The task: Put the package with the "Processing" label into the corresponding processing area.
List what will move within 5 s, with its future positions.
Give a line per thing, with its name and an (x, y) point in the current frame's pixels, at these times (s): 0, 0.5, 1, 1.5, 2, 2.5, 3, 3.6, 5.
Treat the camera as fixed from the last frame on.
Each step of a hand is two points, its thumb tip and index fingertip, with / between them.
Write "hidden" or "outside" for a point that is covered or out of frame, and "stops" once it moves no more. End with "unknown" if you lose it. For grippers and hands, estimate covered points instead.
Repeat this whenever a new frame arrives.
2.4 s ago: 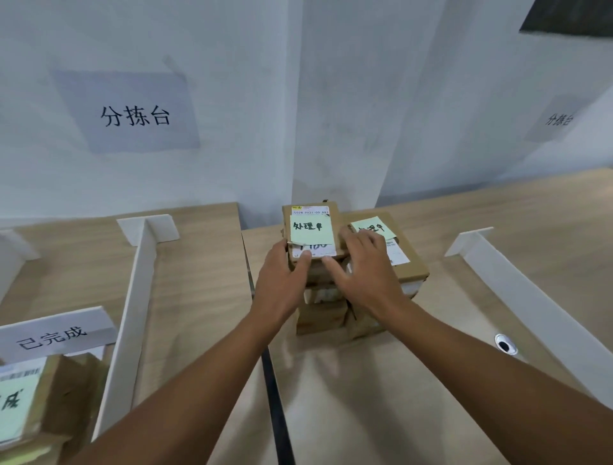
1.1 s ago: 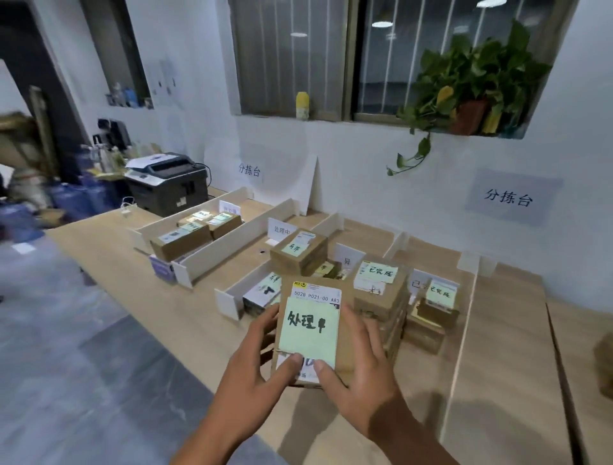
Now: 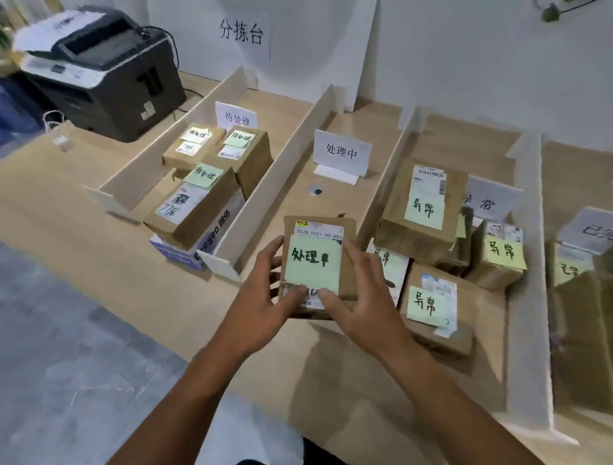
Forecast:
small brown box with green note: (317, 264) (307, 187) (308, 175) stops
left hand: (304, 284)/(282, 234) (291, 180)/(295, 167) (299, 168)/(294, 151) (603, 292)/(594, 227) unknown
right hand: (323, 289)/(347, 233) (298, 182)/(322, 164) (311, 165)/(331, 153) outside unknown

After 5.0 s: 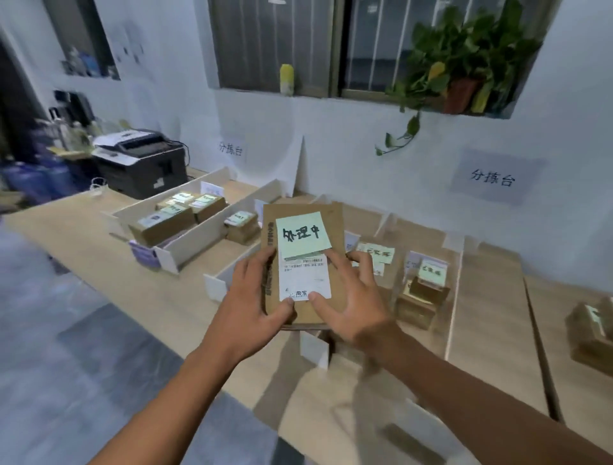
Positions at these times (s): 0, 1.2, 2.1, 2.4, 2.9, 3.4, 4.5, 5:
large flat brown box with green note: (304, 261) (199, 220) (209, 231) stops
left hand: (289, 300)/(276, 246) (186, 227)/(189, 209) (201, 237)/(207, 226) (223, 227)/(232, 218) (309, 297)/(335, 267) (492, 334)/(495, 308) outside/(607, 302) outside
right hand: (311, 295)/(324, 249) (189, 230)/(206, 219) (205, 236)/(219, 229) (228, 229)/(245, 222) (322, 331)/(363, 319) (520, 384)/(561, 370) outside outside

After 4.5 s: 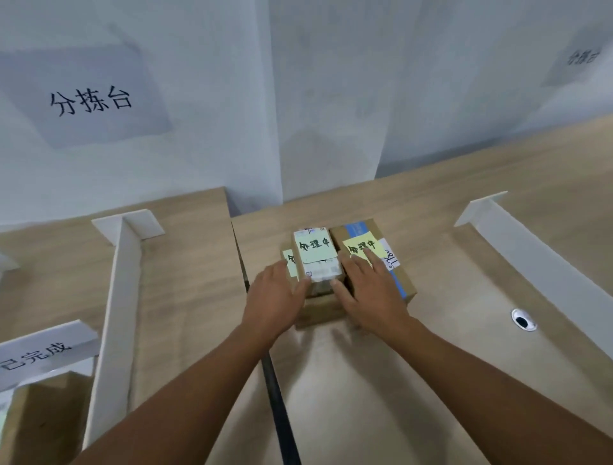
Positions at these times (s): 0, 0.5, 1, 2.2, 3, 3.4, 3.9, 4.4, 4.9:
small white-taped box with green note: (317, 255) (318, 253) (126, 335) hidden hidden outside outside outside outside
left hand: (305, 275)/(285, 259) (313, 274)/(305, 264) (63, 447)/(26, 381) unknown
right hand: (335, 278)/(344, 250) (329, 282)/(339, 254) (99, 444)/(138, 320) unknown

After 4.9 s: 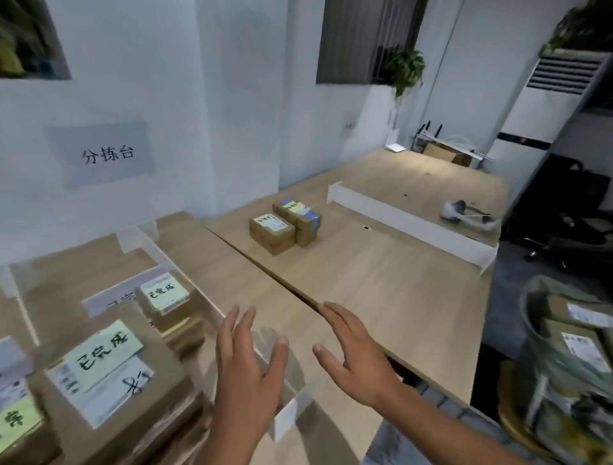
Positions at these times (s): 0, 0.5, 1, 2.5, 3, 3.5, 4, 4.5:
blue-taped box with yellow note: (298, 215) (298, 215) (298, 215) (75, 437) hidden hidden hidden hidden
left hand: (280, 338)/(256, 306) (319, 242)/(300, 236) (314, 213)/(302, 214) outside unknown
right hand: (316, 344)/(319, 305) (348, 245)/(345, 232) (326, 217)/(324, 208) (180, 407)/(78, 371) unknown

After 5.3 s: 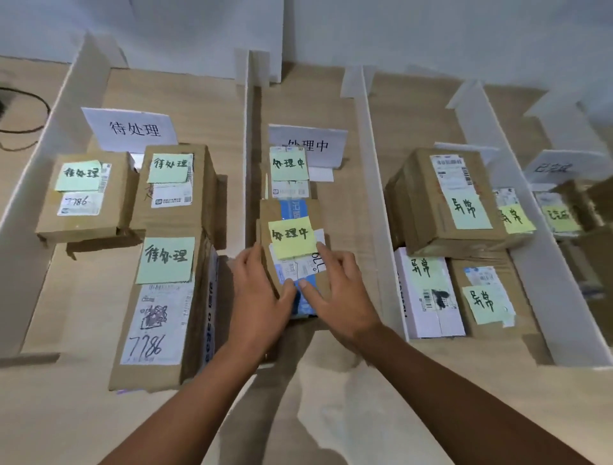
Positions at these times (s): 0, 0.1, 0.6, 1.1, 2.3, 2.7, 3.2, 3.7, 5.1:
blue-taped box with yellow note: (294, 254) (297, 253) (311, 239) stops
left hand: (291, 278)/(262, 243) (297, 265)/(271, 227) outside unknown
right hand: (302, 278)/(318, 239) (318, 264)/(336, 225) outside unknown

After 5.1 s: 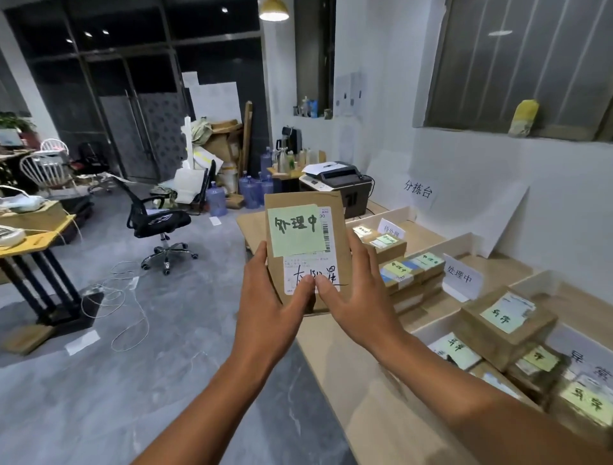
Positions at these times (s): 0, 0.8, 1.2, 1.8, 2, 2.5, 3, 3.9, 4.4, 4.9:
brown box with green note and handwritten label: (307, 249) (368, 205) (426, 231) (446, 264) (448, 277) (445, 292) (435, 261) hidden hidden hidden
left hand: (310, 277)/(286, 240) (364, 217)/(358, 199) (419, 245)/(420, 226) (441, 272)/(443, 259) (442, 285)/(444, 269) (436, 300)/(435, 281) (487, 257)/(502, 244) unknown
right hand: (319, 272)/(349, 224) (368, 214)/(392, 197) (421, 240)/(457, 233) (444, 269)/(475, 273) (445, 283)/(468, 286) (439, 299)/(462, 302) (503, 264)/(534, 269) unknown

